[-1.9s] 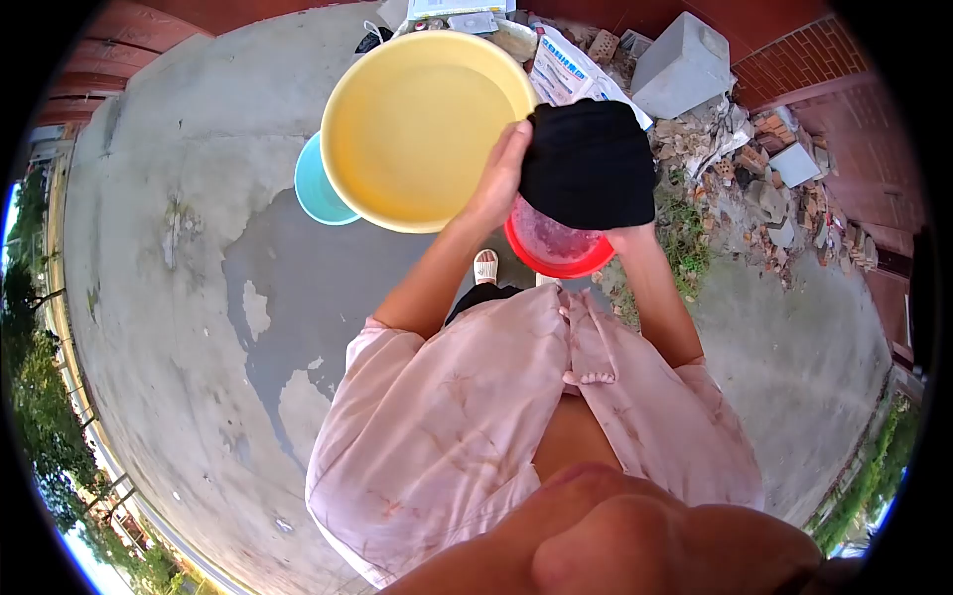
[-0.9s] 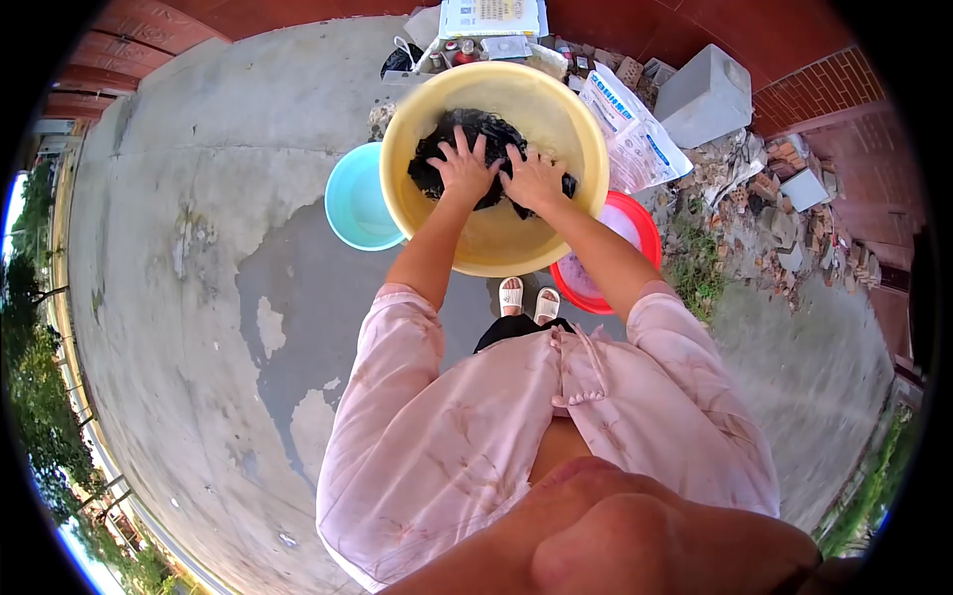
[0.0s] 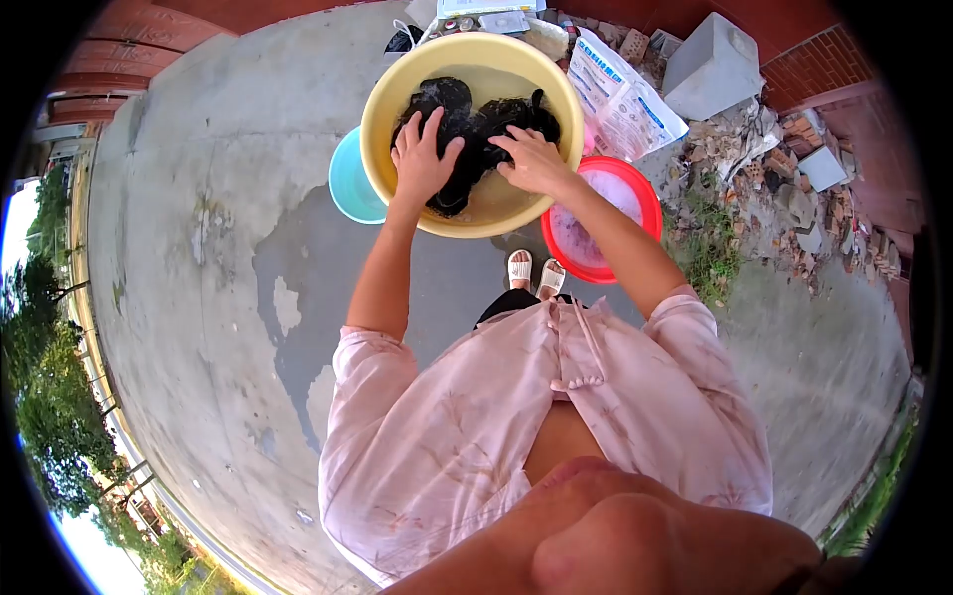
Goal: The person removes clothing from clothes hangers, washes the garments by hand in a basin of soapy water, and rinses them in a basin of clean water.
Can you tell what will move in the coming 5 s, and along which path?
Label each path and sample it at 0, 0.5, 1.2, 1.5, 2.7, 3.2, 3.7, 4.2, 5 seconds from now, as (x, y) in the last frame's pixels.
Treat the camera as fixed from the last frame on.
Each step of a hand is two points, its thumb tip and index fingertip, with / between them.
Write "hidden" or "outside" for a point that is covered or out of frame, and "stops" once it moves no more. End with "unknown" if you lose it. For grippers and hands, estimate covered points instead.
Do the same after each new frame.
black garment: (474, 143) (473, 138) (475, 145) (475, 136) (484, 134) (455, 129) (479, 142) (470, 136) (486, 138)
left hand: (454, 139)/(434, 110) (459, 119)/(444, 114) (456, 147)/(449, 119) (452, 103)/(450, 95) (464, 104)/(464, 88) (391, 94)/(391, 87) (465, 132)/(470, 94) (460, 85)/(445, 92) (480, 120)/(472, 98)
right hand: (501, 158)/(494, 133) (500, 102)/(506, 107) (472, 139)/(475, 104) (474, 96)/(497, 93) (494, 99)/(515, 84) (538, 125)/(544, 137) (491, 132)/(512, 102) (529, 93)/(536, 106) (500, 102)/(514, 94)

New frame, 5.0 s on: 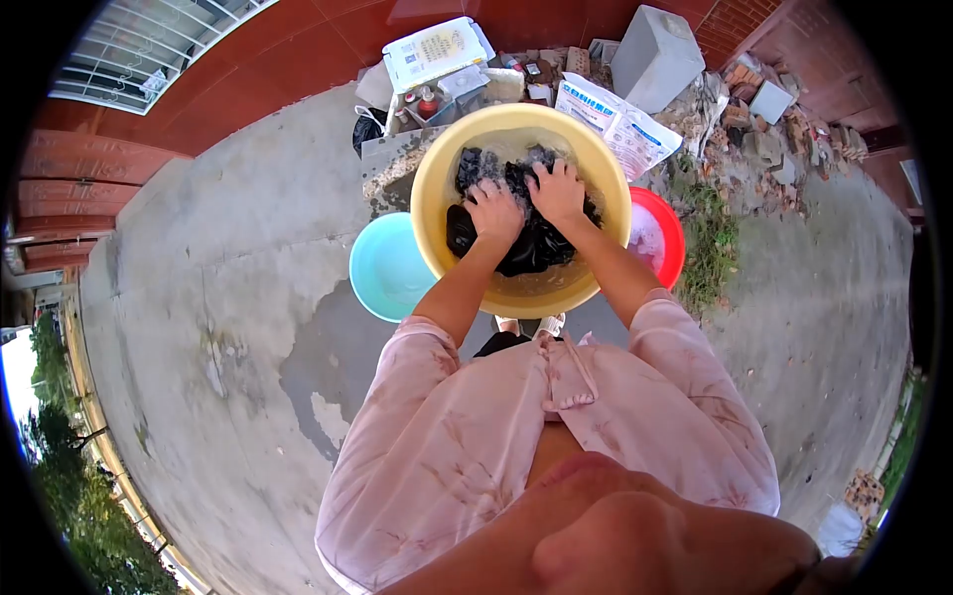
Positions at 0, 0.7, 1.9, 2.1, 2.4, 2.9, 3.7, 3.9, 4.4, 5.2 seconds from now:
left hand: (514, 199)/(496, 179) (453, 179)/(440, 190) (488, 146)/(485, 161) (495, 183)/(490, 190) (511, 213)/(506, 175) (511, 182)/(508, 171) (487, 170)/(474, 138) (520, 190)/(503, 155) (511, 185)/(500, 157) (500, 174)/(488, 164)
right hand: (528, 177)/(537, 165) (593, 191)/(596, 192) (562, 186)/(568, 183) (574, 226)/(576, 217) (538, 201)/(554, 170) (544, 177)/(551, 160) (592, 198)/(601, 175) (542, 194)/(550, 168) (546, 194)/(551, 184) (580, 197)/(587, 191)

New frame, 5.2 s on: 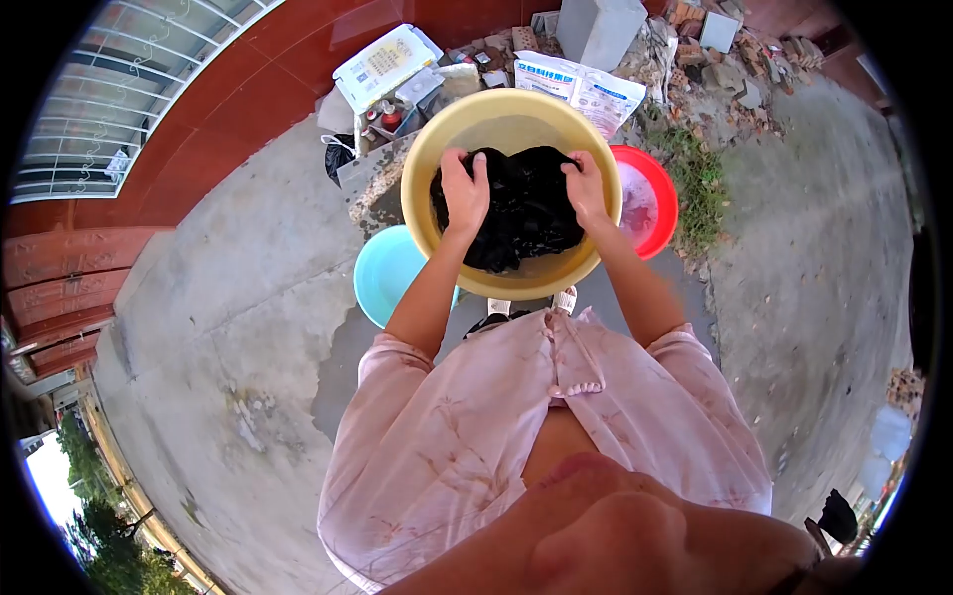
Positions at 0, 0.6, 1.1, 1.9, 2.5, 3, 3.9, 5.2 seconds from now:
black garment: (518, 205) (516, 204) (522, 188) (522, 201) (529, 204) (545, 211) (514, 199) (532, 199)
left hand: (481, 155)/(467, 149) (503, 150)/(487, 132) (441, 139)/(435, 130) (434, 181)/(430, 166) unknown
right hand: (563, 159)/(567, 152) (529, 151)/(536, 138) (609, 126)/(598, 117) (622, 133)/(629, 131) unknown

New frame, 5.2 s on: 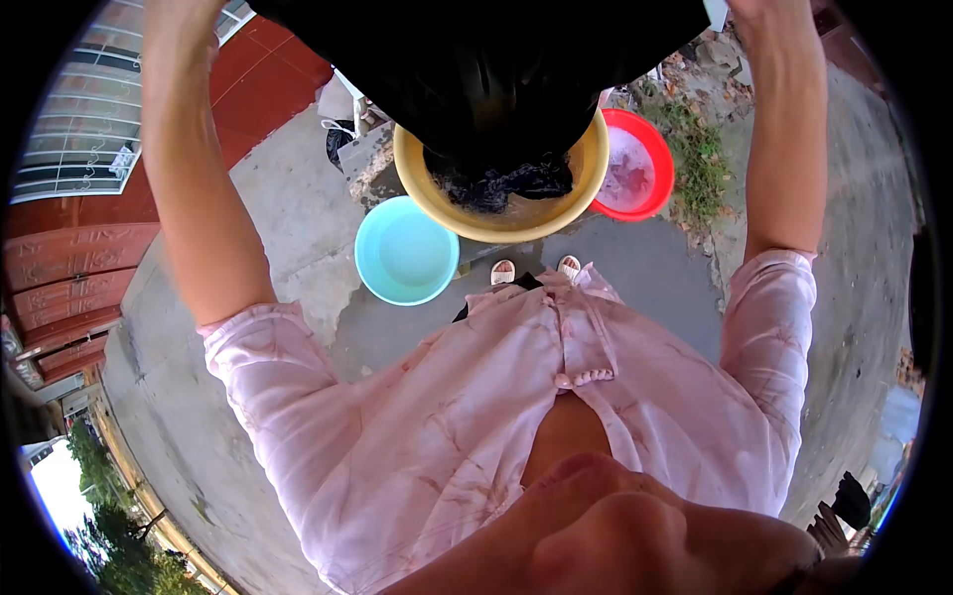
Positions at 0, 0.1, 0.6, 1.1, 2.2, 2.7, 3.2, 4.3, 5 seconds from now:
black garment: (494, 82) (494, 84) (507, 152) (505, 147) (506, 151) (509, 140) (505, 140) (473, 88) (507, 140)

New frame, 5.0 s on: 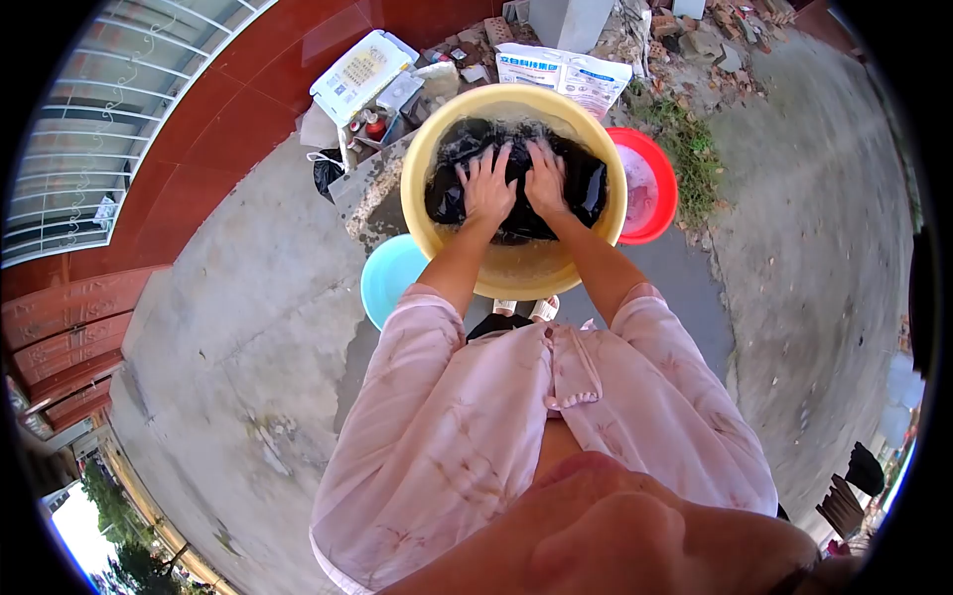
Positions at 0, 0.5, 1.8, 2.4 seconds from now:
left hand: (511, 178)/(507, 141) (506, 160)/(500, 130) (449, 139)/(440, 126) (508, 170)/(499, 138)
right hand: (529, 167)/(529, 138) (534, 145)/(530, 130) (588, 142)/(585, 134) (527, 157)/(531, 128)

